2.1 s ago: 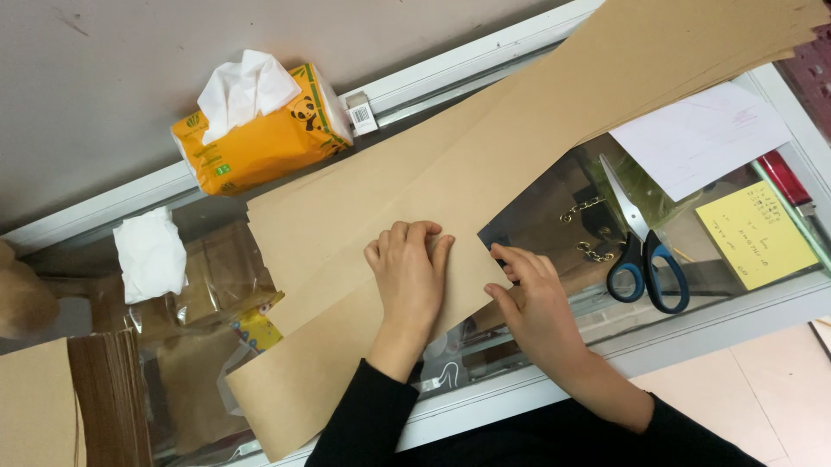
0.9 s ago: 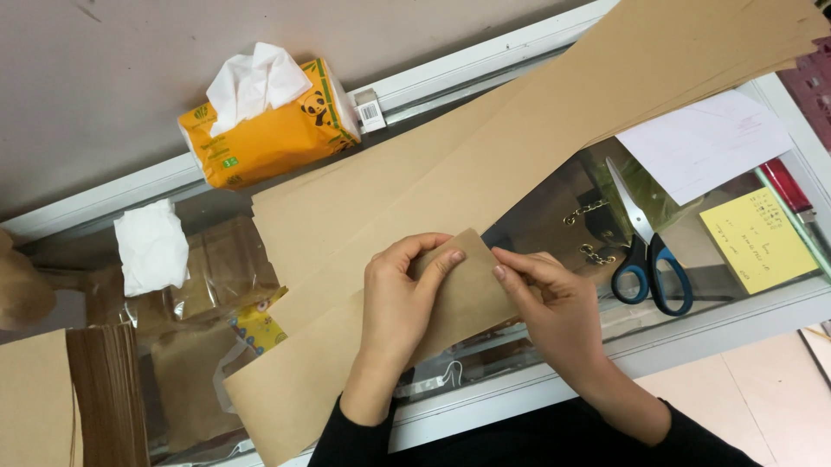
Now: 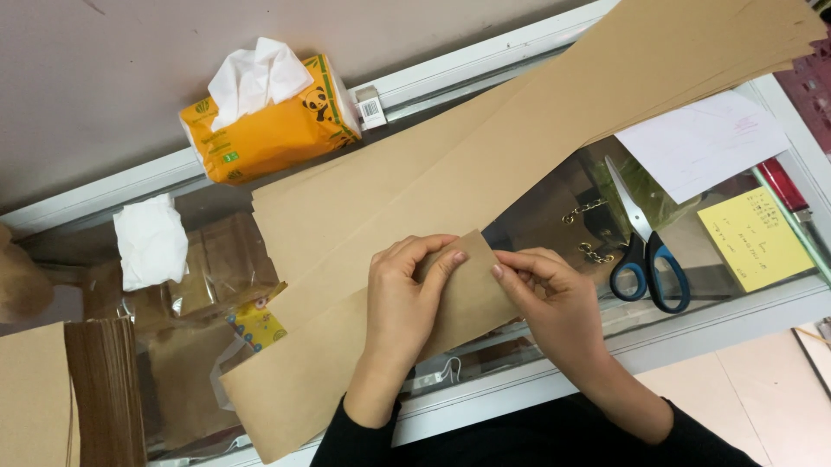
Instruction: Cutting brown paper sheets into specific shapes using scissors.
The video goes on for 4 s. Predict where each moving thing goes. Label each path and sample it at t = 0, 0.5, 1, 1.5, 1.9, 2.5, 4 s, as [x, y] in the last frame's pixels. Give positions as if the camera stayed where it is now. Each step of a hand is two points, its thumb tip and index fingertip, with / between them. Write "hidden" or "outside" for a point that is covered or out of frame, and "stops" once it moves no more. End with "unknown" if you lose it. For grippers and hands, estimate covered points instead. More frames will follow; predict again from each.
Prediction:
brown paper strip: [357, 346] [360, 345] [402, 330] [415, 324] [426, 321] [426, 319] [430, 306]
left hand: [465, 251]/[460, 242] [464, 249]/[457, 237] [503, 307]/[496, 266] [438, 325]/[406, 284] [354, 359]/[310, 326] [344, 368]/[294, 340] [305, 416]/[283, 355]
right hand: [495, 270]/[498, 251] [493, 274]/[498, 250] [533, 265]/[531, 255] [539, 268]/[537, 255] [549, 266]/[548, 257] [548, 264]/[547, 255] [566, 233]/[566, 228]

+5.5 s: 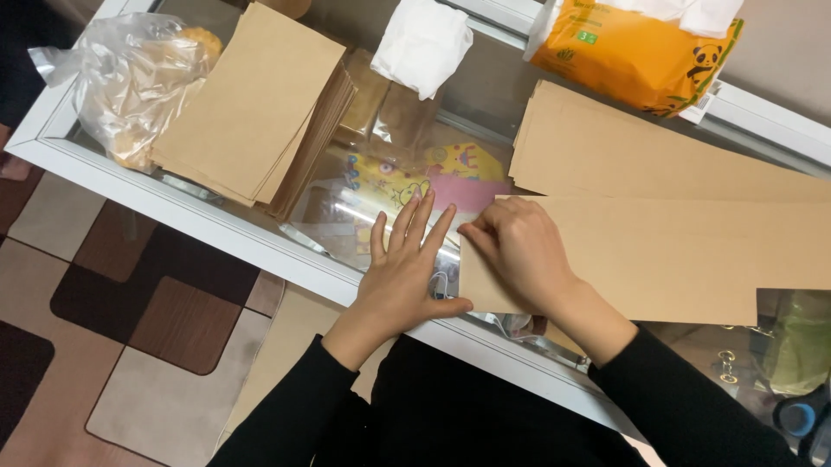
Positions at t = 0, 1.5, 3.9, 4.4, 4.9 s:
brown paper strip: [608, 259] [608, 275] [607, 277] [810, 238] [654, 320]
right hand: [466, 229]/[480, 235] [683, 295]/[706, 293] [735, 325]/[752, 330] [773, 331]/[768, 330] [798, 385]/[766, 357]

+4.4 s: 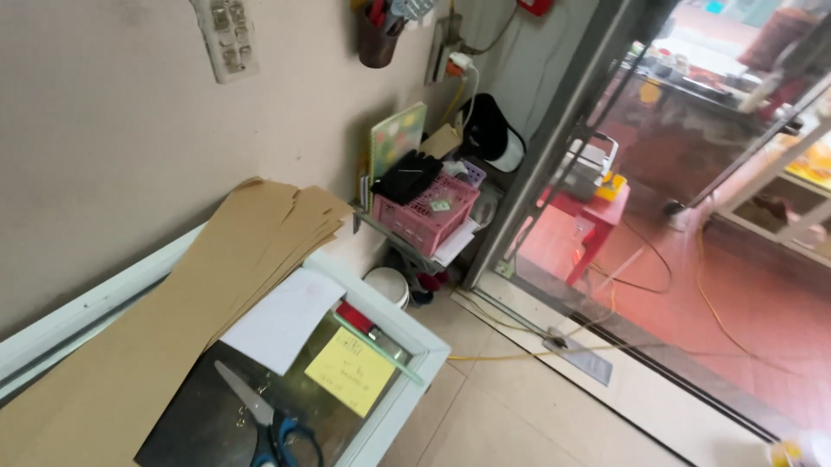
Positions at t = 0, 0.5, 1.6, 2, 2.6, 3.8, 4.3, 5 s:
brown paper strip: [13, 454] outside hidden hidden outside outside outside outside
blue and black scissors: [266, 418] [266, 418] [266, 418] [266, 418] [266, 418] outside outside outside
right hand: outside outside outside outside [180, 445]/[201, 381] outside outside outside

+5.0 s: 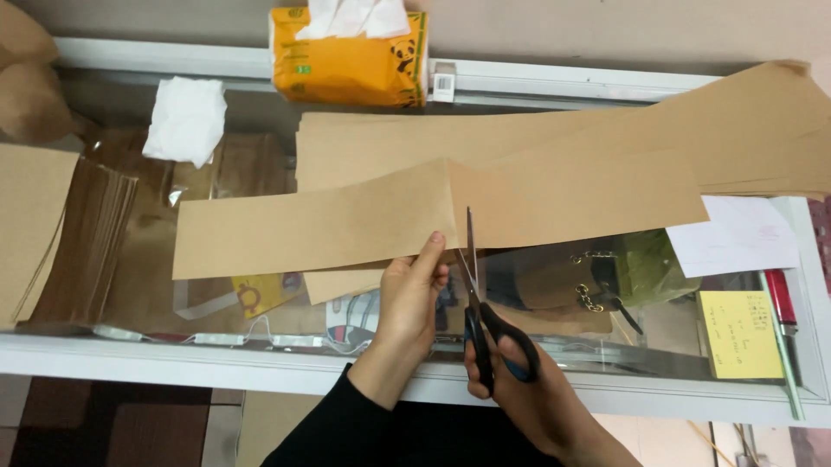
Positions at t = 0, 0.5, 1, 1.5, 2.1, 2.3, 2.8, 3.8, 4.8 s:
brown paper strip: [448, 208] [443, 215] [436, 215] [431, 214] [444, 222] [443, 222] [331, 245] [461, 237] [448, 237]
blue and black scissors: [475, 301] [467, 287] [462, 292] [461, 293] [466, 269] [464, 269] [467, 263] [572, 235] [581, 240]
left hand: [439, 235]/[434, 253] [442, 242]/[452, 264] [435, 241]/[446, 261] [430, 240]/[441, 258] [445, 254]/[453, 275] [443, 253]/[452, 277] [447, 259]/[455, 281] [496, 337]/[492, 336] [397, 242]/[416, 230]
right hand: [499, 336]/[463, 315] [486, 322]/[455, 298] [477, 329]/[463, 326] [465, 334]/[451, 299] [474, 308]/[452, 284] [469, 309]/[451, 277] [473, 302]/[459, 271] [570, 279]/[576, 252] [515, 313]/[501, 326]

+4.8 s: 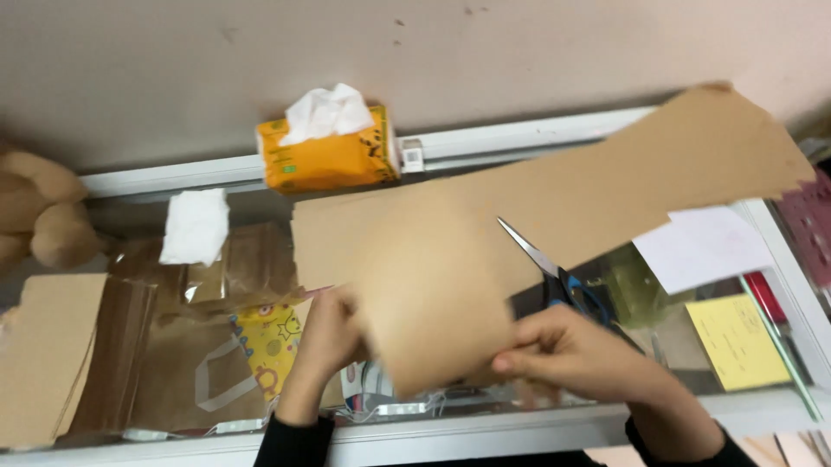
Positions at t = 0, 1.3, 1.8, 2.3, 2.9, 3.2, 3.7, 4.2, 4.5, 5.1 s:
brown paper strip: [428, 298] [364, 246] [417, 275] [415, 271] [418, 284] [421, 307] [417, 229] [400, 229] [403, 241] [448, 329]
left hand: [386, 309]/[402, 295] [323, 213]/[323, 190] [390, 234]/[391, 210] [389, 232]/[389, 207] [401, 239]/[400, 213] [413, 253]/[407, 211] [374, 228]/[373, 236] [324, 210]/[340, 216] [335, 210]/[347, 227] [418, 251]/[419, 264]
right hand: [494, 361]/[487, 375] [424, 230]/[424, 214] [441, 214]/[443, 212] [436, 215]/[437, 211] [442, 215]/[450, 187] [423, 230]/[420, 229] [476, 191]/[471, 192] [465, 203]/[463, 203] [466, 200]/[469, 192] [416, 240]/[417, 251]

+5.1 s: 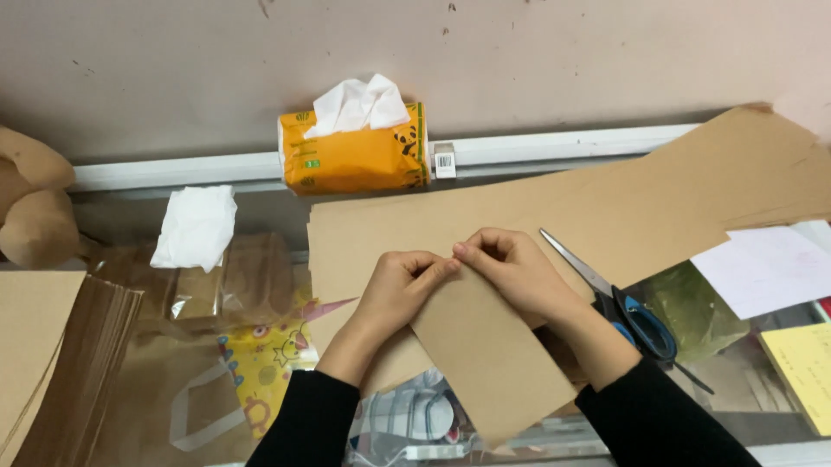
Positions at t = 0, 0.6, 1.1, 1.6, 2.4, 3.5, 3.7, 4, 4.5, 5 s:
brown paper strip: [491, 353] [472, 346] [412, 298] [479, 306] [479, 298] [459, 178] [463, 188] [470, 183] [457, 182] [378, 188]
left hand: [457, 261]/[454, 277] [450, 261]/[449, 260] [397, 228]/[399, 228] [403, 250]/[401, 245] [415, 246]/[421, 235] [345, 211]/[441, 225] [365, 210]/[456, 233] [409, 225]/[470, 235] [421, 239]/[420, 218] [383, 225]/[394, 230]
right hand: [455, 248]/[454, 261] [460, 264]/[455, 255] [500, 220]/[500, 207] [476, 229]/[477, 228] [480, 223]/[485, 223] [519, 192]/[515, 180] [521, 197]/[531, 172] [518, 197]/[531, 202] [554, 184]/[562, 178] [575, 209]/[582, 191]

